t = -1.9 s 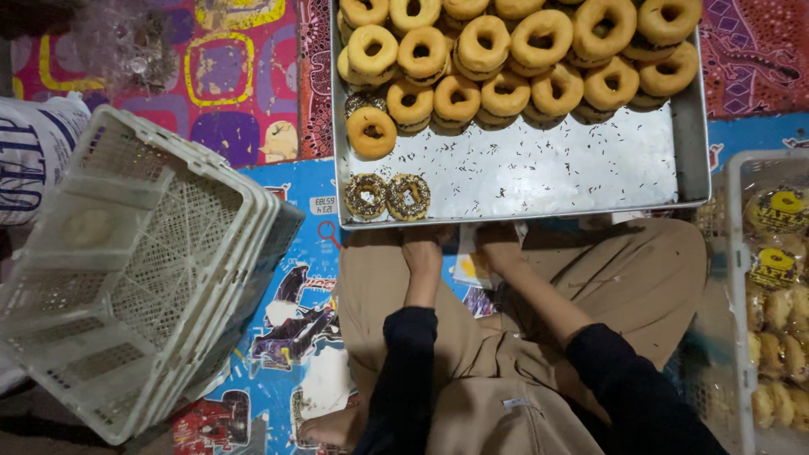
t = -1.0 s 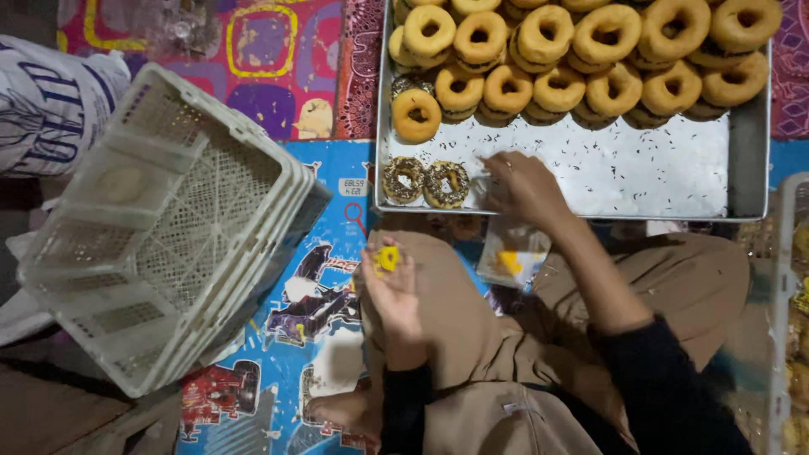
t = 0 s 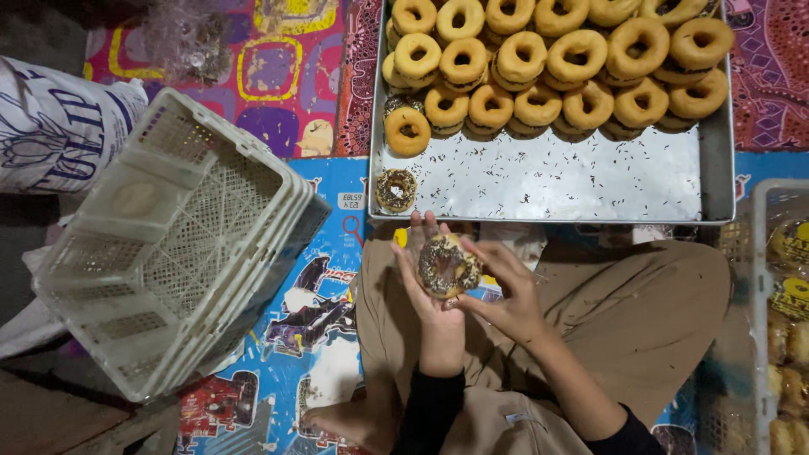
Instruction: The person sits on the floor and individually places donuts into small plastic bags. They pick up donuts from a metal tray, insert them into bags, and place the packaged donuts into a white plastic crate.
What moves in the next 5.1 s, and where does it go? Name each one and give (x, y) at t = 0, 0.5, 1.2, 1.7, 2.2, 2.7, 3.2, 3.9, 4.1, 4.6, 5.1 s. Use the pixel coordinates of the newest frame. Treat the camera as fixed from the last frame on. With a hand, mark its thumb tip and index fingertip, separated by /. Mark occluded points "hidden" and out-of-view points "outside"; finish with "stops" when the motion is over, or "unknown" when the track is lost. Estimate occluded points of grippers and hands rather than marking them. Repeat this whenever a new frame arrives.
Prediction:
chocolate sprinkle donut: (447, 267) (422, 256) (494, 343) (469, 324) (471, 279) (445, 288) (436, 255) hidden hidden hidden hidden
chocolate sprinkle donut: (394, 191) (394, 191) (394, 191) (394, 191) (394, 191) (394, 191) (394, 191) (394, 191) (394, 191) (394, 191) (427, 259)
clear bag with yellow logo: (415, 243) (408, 252) (496, 333) (473, 316) (472, 276) (446, 282) (437, 255) hidden hidden hidden hidden
clear bag with yellow logo: hidden hidden hidden hidden hidden hidden hidden (499, 251) (513, 248) (346, 271) (381, 258)
left hand: (393, 247)/(411, 216) (403, 258)/(416, 210) (485, 309)/(489, 308) (458, 310)/(458, 297) (428, 295)/(407, 262) (413, 255)/(417, 259) (415, 258)/(400, 254) (497, 246)/(485, 245) (530, 286)/(533, 272) (323, 268)/(330, 261) (348, 254)/(357, 232)
right hand: (456, 299)/(468, 243) (448, 286)/(448, 251) (485, 296)/(480, 275) (531, 289)/(529, 275) (463, 299)/(467, 244) (475, 258)/(472, 257) (493, 259)/(495, 251) (514, 275)/(507, 268) (508, 283)/(503, 258) (422, 195)/(410, 161) (448, 279)/(449, 232)

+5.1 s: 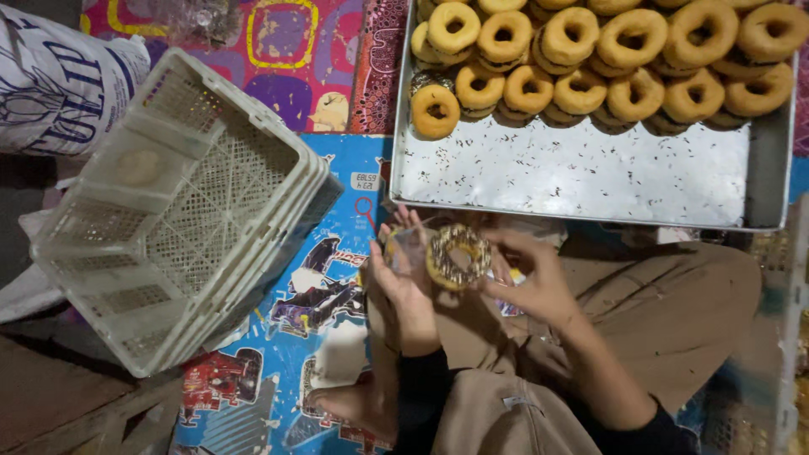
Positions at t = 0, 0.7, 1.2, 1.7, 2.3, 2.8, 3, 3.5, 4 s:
chocolate sprinkle donut: (458, 257) (454, 246) (485, 250) (554, 355) (500, 312) (513, 317) (492, 334) (443, 287) hidden
clear bag with yellow logo: (402, 249) (451, 247) (487, 251) (550, 344) (499, 304) (506, 319) (490, 335) (443, 287) hidden
left hand: (368, 243)/(378, 221) (457, 255)/(477, 210) (489, 253)/(517, 231) (530, 313)/(531, 319) (489, 291)/(495, 275) (478, 290)/(469, 263) (459, 280)/(471, 289) (423, 293)/(419, 301) (466, 225)/(463, 213)
right hand: (479, 279)/(483, 229) (498, 280)/(515, 259) (532, 324)/(511, 309) (550, 309)/(546, 284) (634, 268)/(646, 251) (498, 315)/(515, 240) (497, 291)/(488, 272) (465, 291)/(462, 304) (520, 248)/(529, 234)

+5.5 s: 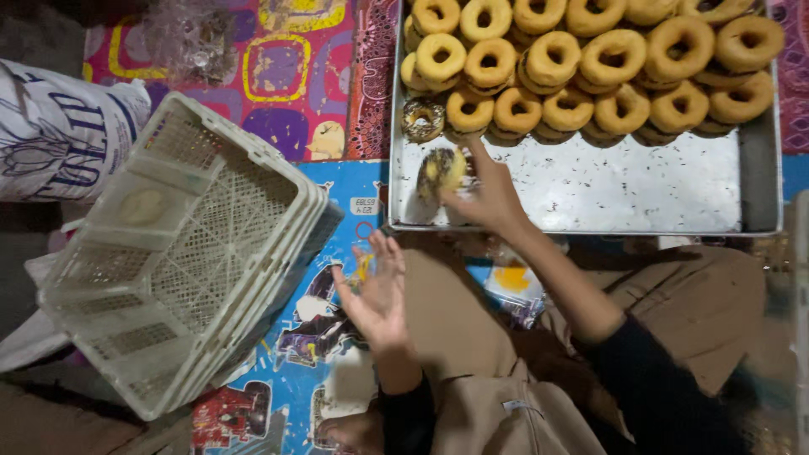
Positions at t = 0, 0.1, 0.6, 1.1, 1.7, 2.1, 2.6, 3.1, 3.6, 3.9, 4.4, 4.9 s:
chocolate sprinkle donut: hidden hidden hidden hidden hidden hidden hidden hidden hidden hidden (514, 269) (691, 333)
golden donut with sprinkled side: (441, 174) (477, 230) (552, 270) (600, 294) (630, 378) (559, 341) (560, 310) (483, 322) (433, 299) (535, 312) (597, 301) (728, 341)
clear bag with yellow logo: hidden hidden hidden hidden hidden hidden hidden hidden hidden hidden (514, 269) (691, 333)
clear bag with yellow logo: (368, 267) (393, 253) (538, 255) (596, 279) (621, 368) (557, 331) (555, 307) (482, 319) (432, 300) (534, 312) (595, 301) (722, 339)
left hand: (335, 268)/(352, 251) (361, 256)/(378, 237) (523, 257)/(546, 221) (592, 280)/(597, 244) (609, 336)/(610, 334) (550, 340)/(546, 320) (539, 315)/(507, 286) (456, 275)/(460, 281) (420, 312)/(421, 315) (483, 273)/(476, 261) (517, 272)/(519, 248) (696, 329)/(694, 295)
right hand: (444, 192)/(460, 149) (489, 249)/(496, 206) (570, 311)/(587, 270) (621, 346)/(637, 344) (641, 338)/(633, 304) (644, 304)/(639, 293) (534, 322)/(556, 258) (505, 275)/(502, 282) (480, 312)/(482, 296) (530, 308)/(534, 280) (600, 309)/(607, 286) (756, 339)/(745, 315)

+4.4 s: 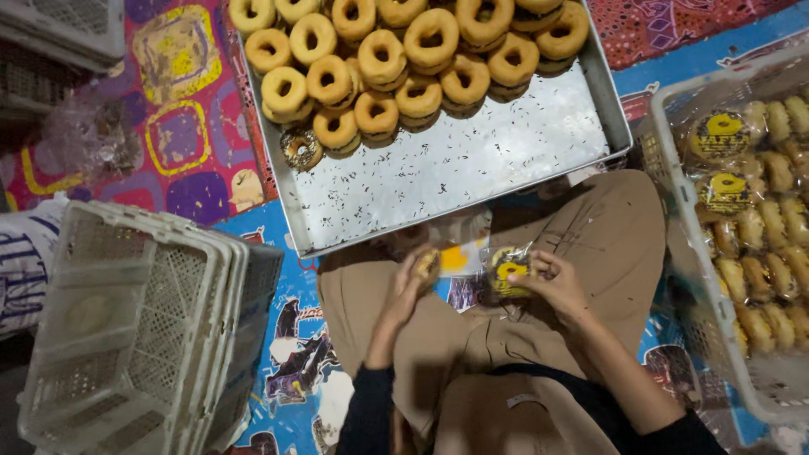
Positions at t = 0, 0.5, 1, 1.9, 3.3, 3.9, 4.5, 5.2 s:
chocolate sprinkle donut: (426, 268) (584, 279) hidden hidden hidden hidden hidden hidden
golden donut with sprinkled side: (511, 272) (613, 276) (759, 254) (713, 245) stops
clear bag with yellow logo: (426, 268) (584, 279) hidden hidden hidden hidden hidden hidden
clear bag with yellow logo: (511, 272) (610, 275) (759, 254) (713, 245) stops
clear bag with yellow logo: hidden hidden hidden hidden hidden hidden (446, 238) (386, 281)
bagged donut with yellow logo: hidden hidden hidden (574, 292) (734, 318) stops
left hand: (429, 270)/(426, 247) (586, 274)/(578, 242) (506, 251)/(492, 225) (569, 290)/(572, 268) (436, 260)/(424, 260) (430, 248)/(421, 250) (442, 273)/(439, 246) (361, 281)/(372, 265)
right hand: (512, 279)/(518, 254) (634, 268)/(626, 246) (786, 247)/(800, 250) (577, 313)/(609, 249) (575, 203)/(586, 201) (444, 243)/(444, 236) (442, 265)/(433, 240) (509, 3)/outside

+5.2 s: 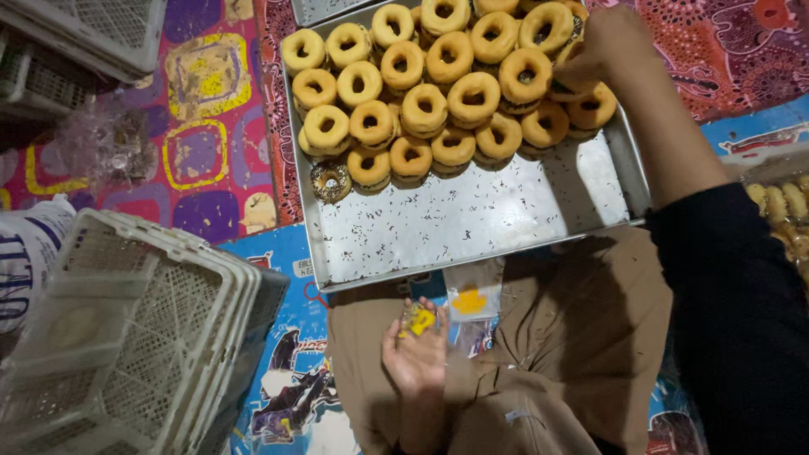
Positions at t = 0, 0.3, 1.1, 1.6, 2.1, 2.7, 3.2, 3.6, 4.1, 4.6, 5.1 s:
golden donut with sprinkled side: (576, 66) (538, 204) (458, 310) (499, 400) (411, 383) (446, 379) (442, 386) (393, 365) hidden hidden hidden
clear bag with yellow logo: (420, 321) (416, 280) (448, 305) (496, 396) (408, 377) (440, 378) (441, 384) (393, 365) hidden hidden hidden
clear bag with yellow logo: hidden hidden hidden hidden hidden hidden hidden hidden hidden (510, 305) (380, 332)
left hand: (395, 318)/(407, 303) (388, 280)/(407, 263) (425, 307)/(435, 273) (489, 372)/(495, 370) (396, 369)/(407, 352) (402, 360)/(417, 352) (406, 341)/(403, 343) (375, 366)/(355, 362) (422, 287)/(416, 276) (501, 349)/(488, 315) (351, 326)/(360, 321)
right hand: (561, 74)/(596, 49) (553, 220)/(570, 180) (468, 381)/(459, 366) (495, 388)/(474, 365) (573, 309)/(576, 295) (436, 404)/(429, 347) (470, 336)/(458, 323) (429, 341)/(432, 356) (463, 280)/(463, 268) (504, 354)/(500, 313) (498, 76)/(554, 67)

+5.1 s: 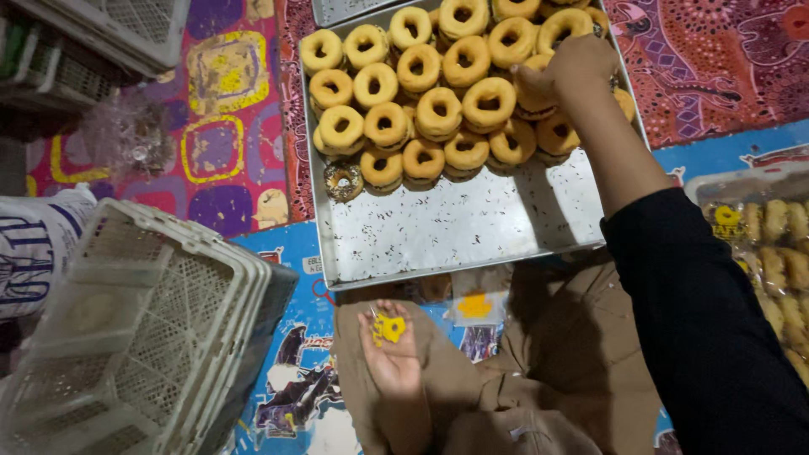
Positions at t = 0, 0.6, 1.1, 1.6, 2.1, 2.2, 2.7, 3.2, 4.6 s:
large donut with sprinkled side: (536, 81) (487, 332) (470, 328) (430, 339) (488, 401) (500, 425) (482, 422) (439, 347) (568, 331)
clear bag with yellow logo: (388, 327) (417, 291) (402, 317) (416, 327) (480, 389) (496, 416) (479, 409) (431, 339) (566, 331)
left hand: (360, 321)/(369, 316) (386, 287)/(404, 273) (371, 326)/(378, 300) (394, 341)/(408, 276) (451, 363)/(464, 337) (495, 389)/(502, 377) (467, 396)/(468, 399) (424, 404)/(389, 363) (444, 304)/(453, 264)
right hand: (514, 74)/(573, 66) (503, 350)/(511, 302) (489, 347)/(483, 309) (471, 365)/(462, 322) (486, 386)/(476, 368) (483, 384)/(477, 361) (507, 373)/(499, 354) (444, 379)/(440, 326) (561, 342)/(565, 318)

